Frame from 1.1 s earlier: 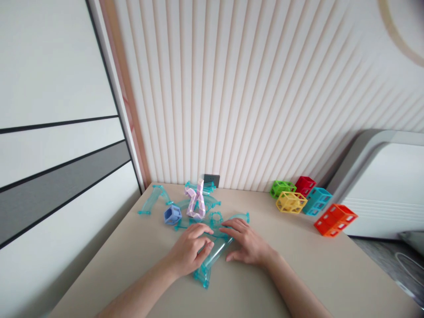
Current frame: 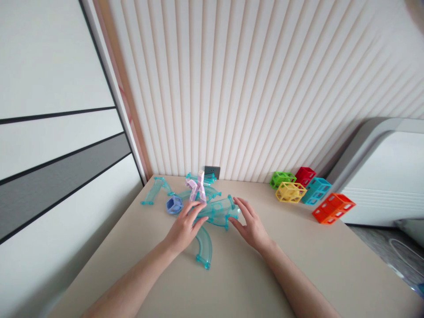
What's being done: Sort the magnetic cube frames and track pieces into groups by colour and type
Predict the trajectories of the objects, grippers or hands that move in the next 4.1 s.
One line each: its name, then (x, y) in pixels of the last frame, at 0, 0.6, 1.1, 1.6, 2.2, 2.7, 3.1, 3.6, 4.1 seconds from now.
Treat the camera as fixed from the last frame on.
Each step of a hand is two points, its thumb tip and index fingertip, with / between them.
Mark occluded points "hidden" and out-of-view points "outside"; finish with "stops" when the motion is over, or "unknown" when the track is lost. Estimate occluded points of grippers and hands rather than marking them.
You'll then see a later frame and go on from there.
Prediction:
straight clear teal track piece: (217, 209) (211, 212) (215, 212) (226, 205) (221, 213) (219, 212) stops
left hand: (204, 216)/(207, 205) (195, 206)/(196, 198) (194, 204)/(194, 196) (196, 206)/(195, 196) (208, 221)/(206, 202) (208, 218)/(206, 204) (208, 215)/(203, 201) (211, 220)/(206, 201) (210, 215)/(203, 199)
right hand: (232, 217)/(232, 199) (211, 227)/(207, 218) (227, 218)/(224, 212) (246, 203)/(239, 207) (242, 201)/(238, 213) (240, 202)/(235, 210) (238, 211)/(233, 202) (239, 208)/(234, 202) (235, 210)/(231, 204)

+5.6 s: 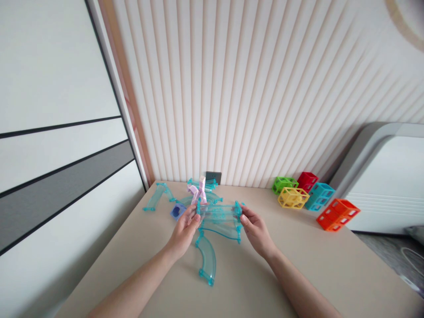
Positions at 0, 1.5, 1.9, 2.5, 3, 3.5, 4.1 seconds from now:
left hand: (198, 213)/(200, 205) (200, 214)/(200, 205) (201, 215)/(200, 206) (201, 214)/(201, 213) (202, 214)/(201, 214) (202, 214)/(201, 214) (203, 210)/(201, 210)
right hand: (242, 216)/(235, 205) (243, 215)/(238, 204) (243, 215)/(240, 203) (242, 215)/(244, 212) (242, 215)/(244, 211) (242, 214)/(244, 214) (242, 211)/(243, 211)

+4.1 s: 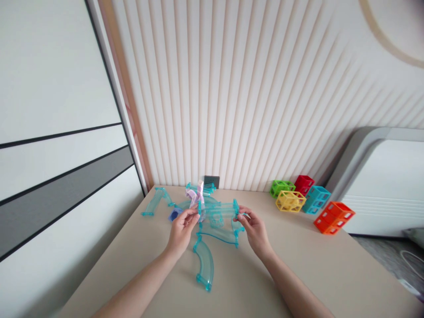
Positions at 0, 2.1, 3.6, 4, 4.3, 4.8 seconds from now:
straight clear teal track piece: (218, 209) (244, 193) hidden (246, 191) stops
left hand: (200, 214)/(198, 214) (235, 193)/(232, 190) unknown
right hand: (239, 215)/(239, 215) (256, 196)/(258, 194) unknown

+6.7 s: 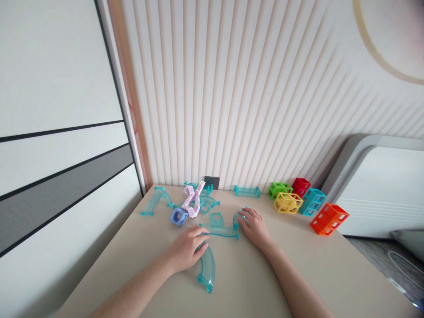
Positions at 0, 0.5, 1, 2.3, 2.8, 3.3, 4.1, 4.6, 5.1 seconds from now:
wavy clear teal track piece: (220, 231) (220, 231) (220, 231) (223, 222) stops
wavy clear teal track piece: (154, 201) (154, 201) (154, 201) (154, 201) (153, 200) (151, 192) (159, 192) (162, 191) (162, 189)
curved clear teal track piece: (237, 219) (239, 218) hidden (246, 213) stops
left hand: (206, 244)/(212, 241) (206, 244)/(213, 240) (205, 243)/(213, 239) (173, 209)/(176, 210) (151, 209)/(148, 205) (147, 201)/(147, 192) (160, 197)/(157, 195) (161, 197)/(161, 201) (162, 197)/(159, 194)
right hand: (240, 218)/(237, 214) (243, 215)/(240, 212) (237, 222)/(233, 218) (232, 230)/(228, 227) stops

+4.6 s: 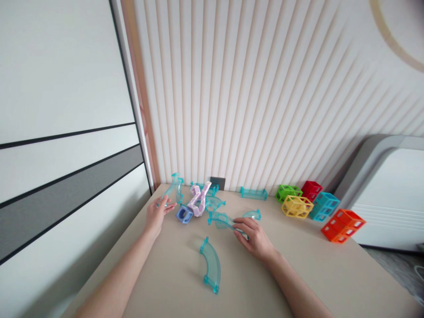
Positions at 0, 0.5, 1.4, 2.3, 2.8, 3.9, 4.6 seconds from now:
wavy clear teal track piece: (227, 222) (228, 222) (237, 210) (232, 215) (232, 213) (245, 207) (224, 228)
wavy clear teal track piece: (170, 190) (169, 188) (210, 198) (223, 214) (223, 211) (216, 208) (222, 214)
left hand: (168, 195)/(168, 199) (170, 196)/(166, 193) (203, 211)/(205, 198) (224, 243)/(227, 223) (221, 238)/(225, 228) (200, 212)/(203, 214) (206, 217)/(208, 225)
right hand: (237, 231)/(233, 228) (237, 231)/(232, 228) (242, 221)/(239, 207) (231, 228)/(235, 210) (231, 227)/(233, 209) (239, 217)/(244, 205) (236, 228)/(228, 217)

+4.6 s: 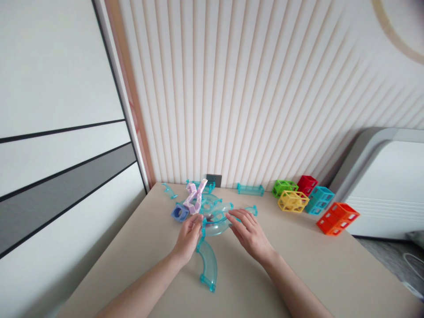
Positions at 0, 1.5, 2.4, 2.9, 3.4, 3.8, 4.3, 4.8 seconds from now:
wavy clear teal track piece: (220, 226) (222, 223) (220, 224) (220, 223) (224, 216) (224, 216) (220, 219) (223, 219)
left hand: (202, 216)/(204, 224) (214, 233)/(212, 222) (214, 234)/(211, 227) (213, 233)/(211, 225) (202, 217)/(204, 206) (201, 215)/(204, 206) (199, 215)/(202, 210) (204, 218)/(206, 212)
right hand: (233, 226)/(224, 215) (241, 219)/(238, 208) (244, 216)/(238, 204) (241, 213)/(232, 210) (247, 211)/(239, 204) (247, 210)/(238, 208) (242, 212)/(232, 212) (246, 211)/(237, 211)

